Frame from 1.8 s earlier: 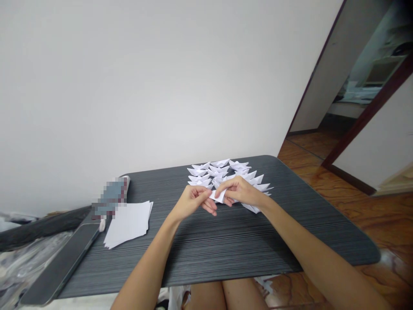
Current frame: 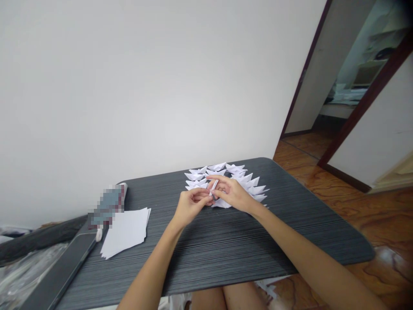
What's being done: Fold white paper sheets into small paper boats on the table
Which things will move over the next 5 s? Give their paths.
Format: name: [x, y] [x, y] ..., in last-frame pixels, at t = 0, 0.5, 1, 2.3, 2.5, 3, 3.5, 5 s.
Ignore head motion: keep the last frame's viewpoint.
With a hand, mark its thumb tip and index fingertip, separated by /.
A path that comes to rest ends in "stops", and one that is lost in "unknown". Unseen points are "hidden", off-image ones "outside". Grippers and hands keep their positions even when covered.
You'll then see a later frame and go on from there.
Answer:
partly folded white paper: [213, 189] [210, 185] [204, 187] [209, 186] [209, 188] [207, 189] [209, 197] [209, 189]
left hand: [214, 198]/[213, 193] [206, 189]/[204, 187] [203, 187]/[200, 186] [211, 195]/[210, 188] [208, 194]/[208, 187] [198, 189]/[202, 187] [207, 191]/[203, 182] [208, 193]/[213, 185]
right hand: [213, 193]/[206, 179] [215, 190]/[209, 171] [210, 194]/[200, 190] [210, 193]/[204, 191] [213, 192]/[205, 188] [218, 187]/[211, 188] [211, 190]/[207, 184] [212, 187]/[206, 182]

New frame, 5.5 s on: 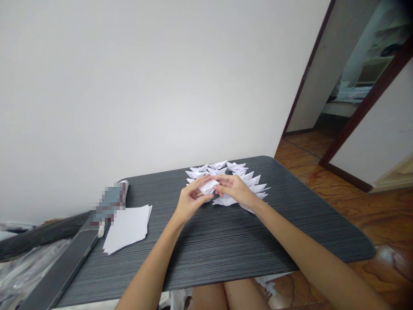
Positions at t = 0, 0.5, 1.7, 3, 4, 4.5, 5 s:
partly folded white paper: [208, 186] [209, 186] [211, 180] [213, 181] [213, 187] [213, 193] [215, 196]
left hand: [213, 197]/[213, 179] [210, 191]/[212, 181] [205, 189]/[207, 180] [207, 189]/[205, 186] [208, 190]/[207, 190] [207, 190]/[209, 181] [211, 193]/[210, 188]
right hand: [214, 188]/[208, 179] [211, 192]/[207, 182] [216, 183]/[215, 183] [217, 186]/[213, 182] [215, 183]/[222, 184] [212, 190]/[217, 190] [213, 192]/[219, 192]

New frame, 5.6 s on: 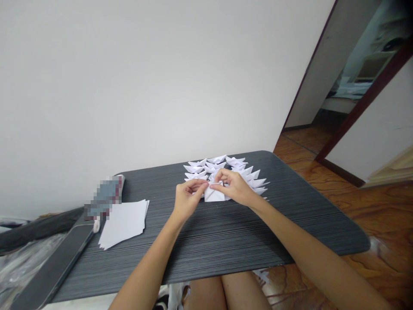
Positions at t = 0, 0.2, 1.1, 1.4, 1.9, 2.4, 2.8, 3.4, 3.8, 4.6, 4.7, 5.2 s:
partly folded white paper: [214, 191] [214, 191] [215, 194] [216, 189] [215, 186] [210, 182] [212, 186] [210, 187] [211, 189] [208, 192] [208, 192] [206, 188]
left hand: [209, 185]/[208, 184] [209, 184]/[208, 183] [213, 188]/[211, 180] [215, 192]/[213, 175] [211, 193]/[217, 182] [208, 185]/[210, 192] [204, 186]/[207, 184] [210, 189]/[213, 185] [208, 189]/[212, 189] [208, 190]/[206, 201] [206, 189]/[206, 198] [199, 182]/[204, 184]
right hand: [211, 187]/[215, 184] [211, 184]/[214, 185] [210, 191]/[212, 188] [213, 181]/[213, 183] [214, 173]/[212, 184] [212, 183]/[210, 188] [218, 183]/[210, 183] [212, 184]/[211, 187] [212, 185]/[211, 190] [208, 185]/[208, 192] [208, 184]/[209, 190] [211, 183]/[211, 186]

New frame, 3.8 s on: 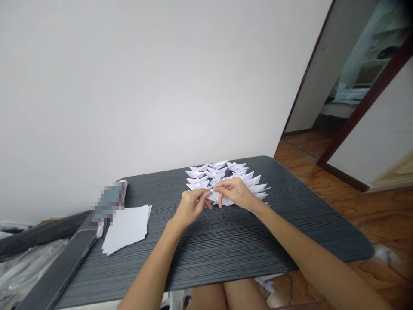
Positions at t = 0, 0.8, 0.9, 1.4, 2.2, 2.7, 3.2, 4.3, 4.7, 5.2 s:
partly folded white paper: [213, 195] [211, 197] [210, 197] [209, 193] [211, 190] [208, 189] [210, 187] [210, 191] [213, 192] [214, 197]
left hand: [210, 194]/[214, 195] [210, 195]/[208, 206] [209, 194]/[208, 204] [202, 187]/[206, 189] [211, 193]/[211, 180] [208, 190]/[206, 178] [207, 188]/[210, 180] [210, 190]/[211, 190] [211, 191]/[210, 190] [212, 190]/[210, 198]
right hand: [214, 190]/[213, 195] [210, 190]/[211, 197] [211, 190]/[211, 195] [213, 189]/[213, 192] [215, 189]/[210, 178] [214, 188]/[204, 182] [213, 186]/[208, 180] [211, 189]/[209, 187] [212, 187]/[211, 188] [211, 189]/[212, 194]

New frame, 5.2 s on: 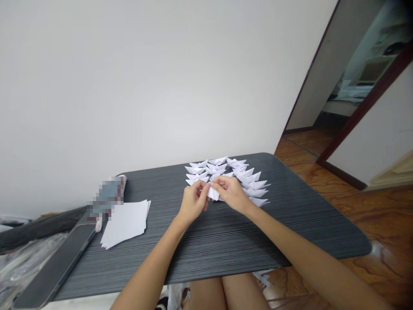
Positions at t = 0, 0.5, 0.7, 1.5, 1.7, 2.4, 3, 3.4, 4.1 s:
partly folded white paper: [213, 193] [213, 191] [212, 190] [207, 186] [209, 188] [211, 189] [218, 190] [217, 194] [217, 194]
left hand: [211, 186]/[209, 193] [210, 186]/[209, 189] [208, 186]/[209, 188] [205, 184]/[207, 186] [208, 185]/[210, 184] [210, 185]/[210, 184] [213, 190]/[213, 179] [213, 192]/[213, 182] [217, 194]/[217, 191]
right hand: [210, 185]/[211, 189] [211, 183]/[209, 187] [212, 182]/[208, 185] [211, 186]/[206, 180] [212, 186]/[207, 183] [214, 186]/[209, 184] [215, 182]/[215, 180] [217, 189]/[216, 185] [218, 194]/[218, 190]

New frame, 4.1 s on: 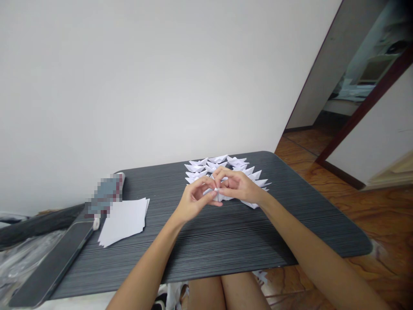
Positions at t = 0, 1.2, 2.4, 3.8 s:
partly folded white paper: [217, 193] [216, 191] [214, 188] [210, 186]
left hand: [217, 193]/[217, 190] [214, 191]/[217, 188] [209, 186]/[213, 186] [207, 185]/[211, 185]
right hand: [219, 192]/[219, 189] [217, 189]/[217, 189] [219, 184]/[215, 189] [213, 184]/[211, 180]

